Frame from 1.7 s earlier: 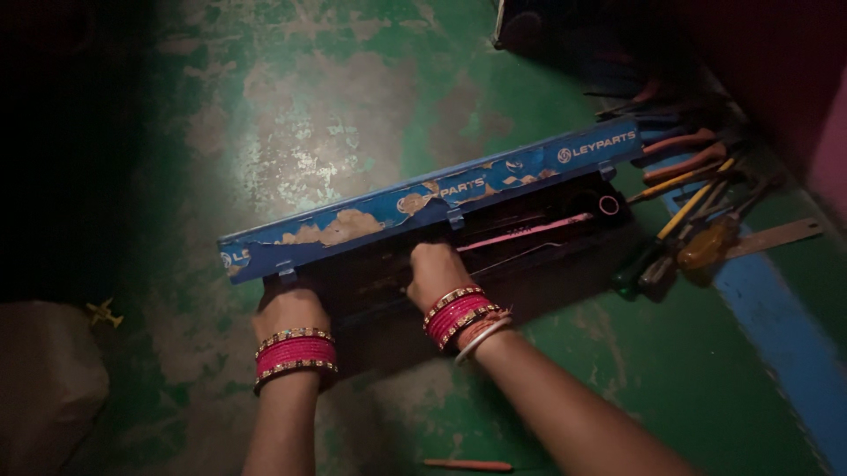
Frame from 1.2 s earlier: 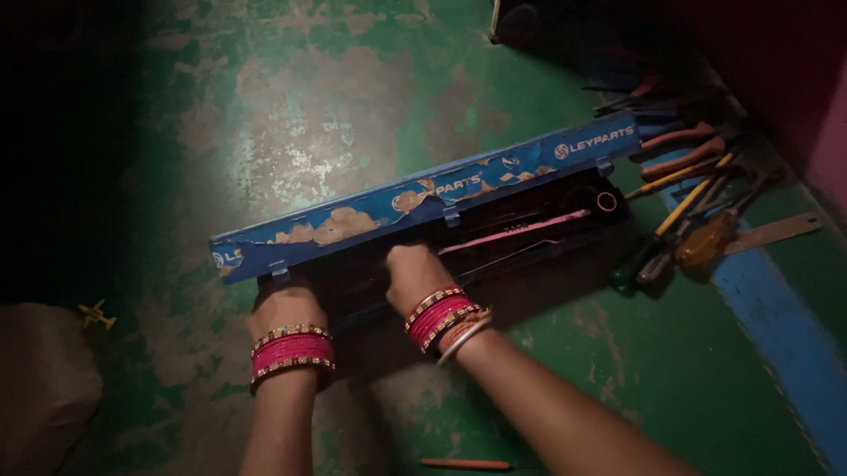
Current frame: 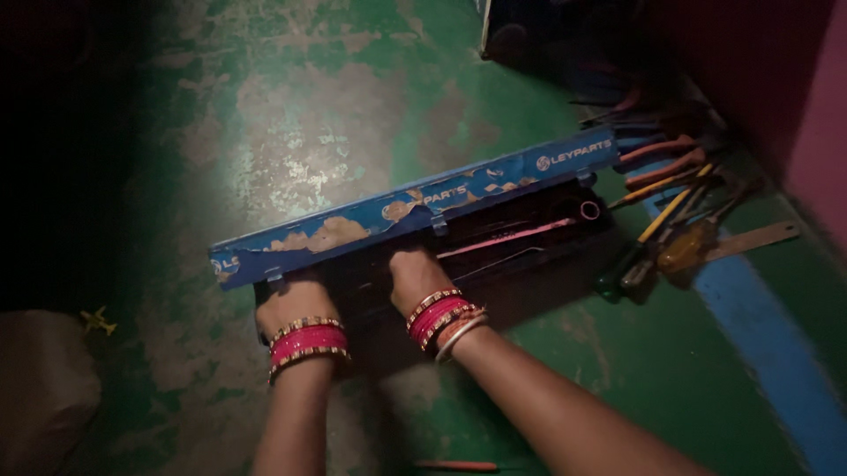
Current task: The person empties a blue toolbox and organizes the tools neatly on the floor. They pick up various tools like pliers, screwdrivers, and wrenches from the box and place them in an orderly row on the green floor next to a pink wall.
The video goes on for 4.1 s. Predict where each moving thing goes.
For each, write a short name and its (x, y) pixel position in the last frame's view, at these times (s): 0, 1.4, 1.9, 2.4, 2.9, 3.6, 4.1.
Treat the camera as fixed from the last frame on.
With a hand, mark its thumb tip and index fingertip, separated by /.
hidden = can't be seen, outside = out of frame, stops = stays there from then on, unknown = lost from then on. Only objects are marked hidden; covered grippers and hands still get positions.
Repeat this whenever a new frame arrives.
flat steel ruler: (744, 242) (744, 242) (744, 242) (753, 208) (719, 218) (724, 222) (756, 211)
left hand: (310, 299)/(310, 301) (615, 209)/(611, 192) (608, 211)/(602, 211) (685, 243)/(682, 229) (683, 257)/(677, 238) (682, 246)/(689, 220) (660, 238)/(661, 228)
right hand: (404, 279)/(400, 278) (639, 194)/(657, 172) (646, 203)/(660, 185) (698, 230)/(701, 214) (690, 228)/(739, 200) (775, 200)/(773, 190) outside

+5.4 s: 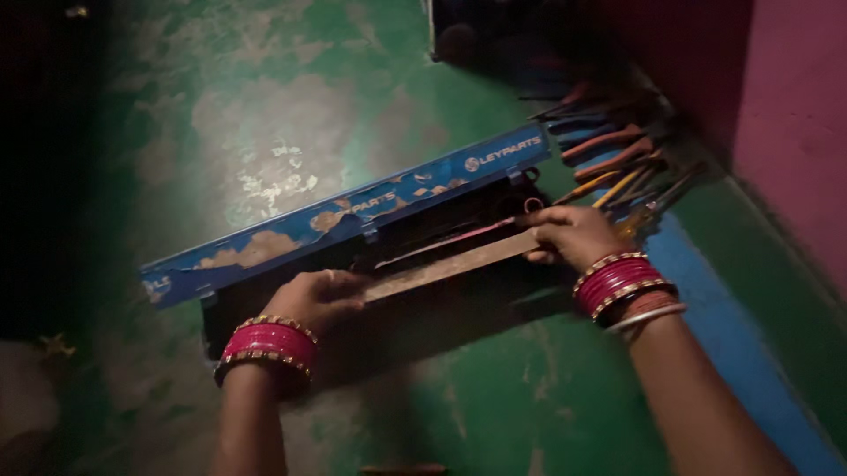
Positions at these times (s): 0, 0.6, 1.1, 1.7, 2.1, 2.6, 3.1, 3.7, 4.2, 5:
flat steel ruler: (450, 267) (364, 273) (355, 270) (355, 263) (357, 262) hidden hidden hidden hidden hidden
left hand: (358, 304)/(359, 279) (286, 313)/(279, 315) (288, 314)/(283, 317) (291, 314)/(281, 314) (292, 313)/(282, 316) (318, 297)/(302, 299) (413, 252)/(381, 244) (627, 185)/(615, 158) (608, 172)/(596, 149) (587, 188)/(592, 170)
right hand: (538, 229)/(527, 225) (450, 254)/(458, 222) (465, 249)/(463, 246) (459, 239)/(453, 240) (456, 240)/(451, 241) (451, 245)/(444, 237) (479, 221)/(475, 208) (630, 187)/(640, 160) (624, 176)/(629, 152) (629, 195)/(693, 164)

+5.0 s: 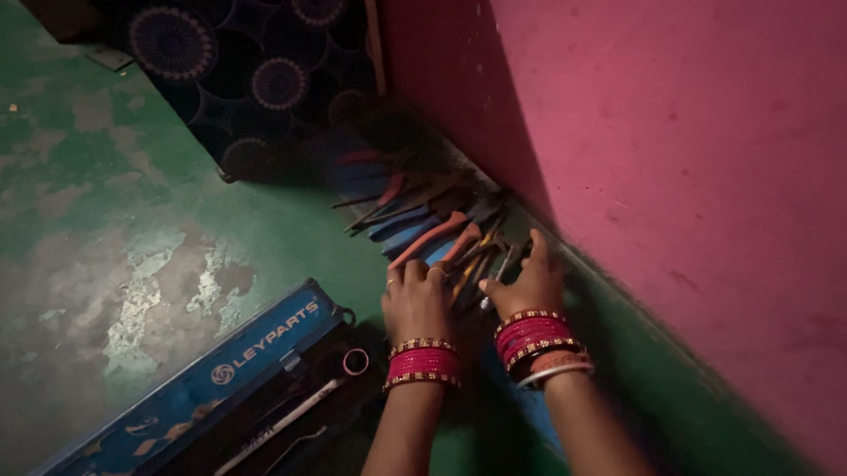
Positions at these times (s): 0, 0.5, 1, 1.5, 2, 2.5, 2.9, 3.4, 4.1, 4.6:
screwdriver with translucent amber handle: (487, 303) (494, 294) (514, 269) (496, 282) (397, 376) outside outside outside outside outside
left hand: (439, 288)/(440, 265) (445, 292)/(443, 261) (493, 267)/(483, 257) (499, 296)/(485, 265) (375, 399)/(371, 367) outside outside outside outside outside
right hand: (483, 285)/(536, 233) (496, 263)/(523, 246) (525, 216)/(519, 220) (541, 210)/(534, 211) (473, 272)/(466, 273) (329, 391)/(330, 378) (268, 443)/(269, 424) (247, 472)/(238, 455) outside/(237, 468) outside/(239, 473)

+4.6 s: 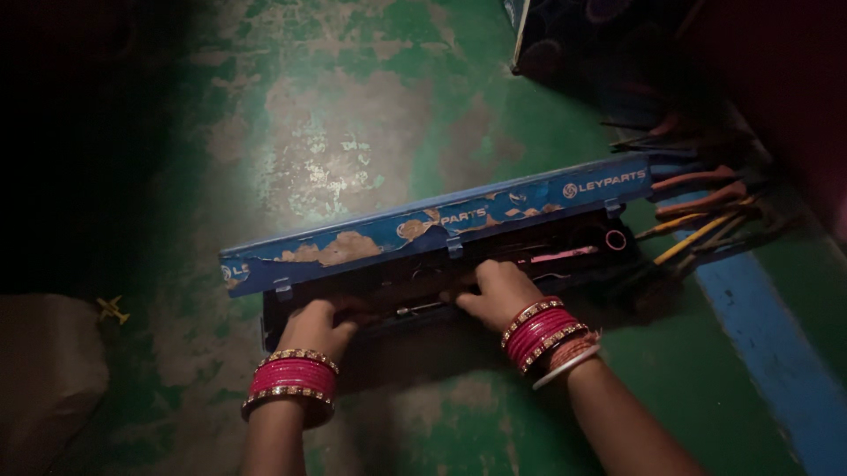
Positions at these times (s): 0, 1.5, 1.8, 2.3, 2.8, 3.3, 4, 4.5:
screwdriver with translucent amber handle: (396, 312) (379, 314) (375, 319) (372, 320) (371, 322) (372, 322) (368, 323) (377, 328)
left hand: (353, 324)/(362, 308) (337, 329)/(321, 313) (330, 329)/(311, 312) (329, 329)/(317, 309) (326, 330)/(330, 310) (326, 325)/(327, 310) (319, 313)/(300, 307) (323, 317)/(297, 314)
right hand: (454, 298)/(470, 290) (451, 299)/(438, 287) (451, 298)/(431, 292) (445, 297)/(432, 287) (474, 292)/(486, 281) (469, 294)/(481, 284) (454, 295)/(473, 289) (455, 294)/(453, 281)

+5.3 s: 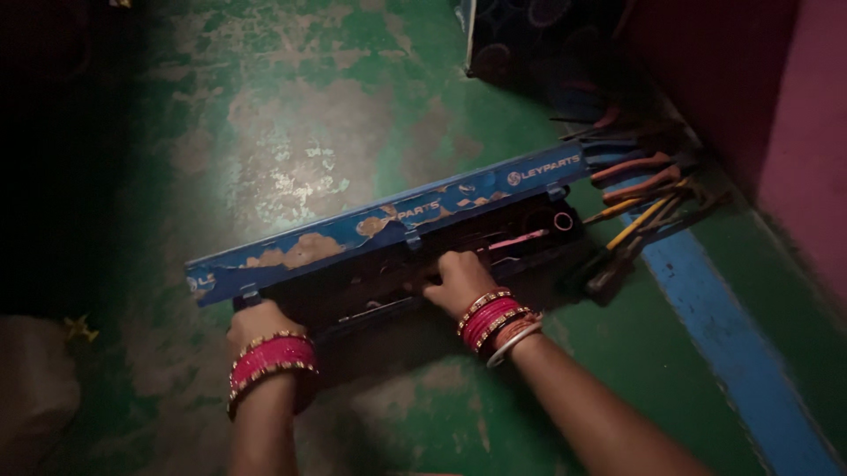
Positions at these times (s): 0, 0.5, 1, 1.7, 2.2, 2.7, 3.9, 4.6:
left hand: (297, 329)/(276, 322) (355, 305)/(315, 302) (310, 323)/(297, 315) (299, 335)/(282, 328) (305, 331)/(290, 325) (411, 299)/(385, 297) (631, 187)/(625, 164) (604, 201)/(607, 180)
right hand: (421, 288)/(422, 273) (419, 282)/(426, 268) (411, 285)/(417, 279) (436, 288)/(448, 276) (396, 301)/(401, 294) (410, 280)/(417, 270) (644, 192)/(639, 164) (624, 192)/(627, 167)

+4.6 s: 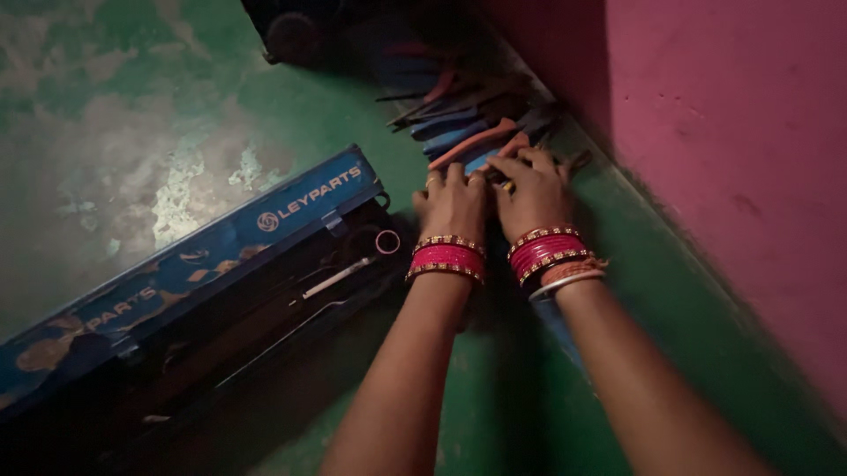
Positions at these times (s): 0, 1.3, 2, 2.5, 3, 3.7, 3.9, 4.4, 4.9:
metal pincer tongs: (573, 165) (555, 178) (513, 133) (501, 167) (437, 222) (330, 328) (323, 330) (291, 329) (302, 329)
left hand: (475, 204)/(475, 177) (522, 201)/(512, 183) (498, 202)/(460, 169) (459, 249)/(424, 182) (356, 349)/(321, 267) outside/(220, 386) outside/(217, 380) (198, 436)/(175, 369) (198, 397)/(181, 388)
right hand: (496, 189)/(492, 159) (553, 175)/(559, 170) (517, 147)/(527, 121) (548, 120)/(537, 122) (472, 197)/(470, 193) (341, 321)/(334, 311) (335, 342)/(327, 315) (299, 340)/(305, 301) (325, 301)/(323, 295)

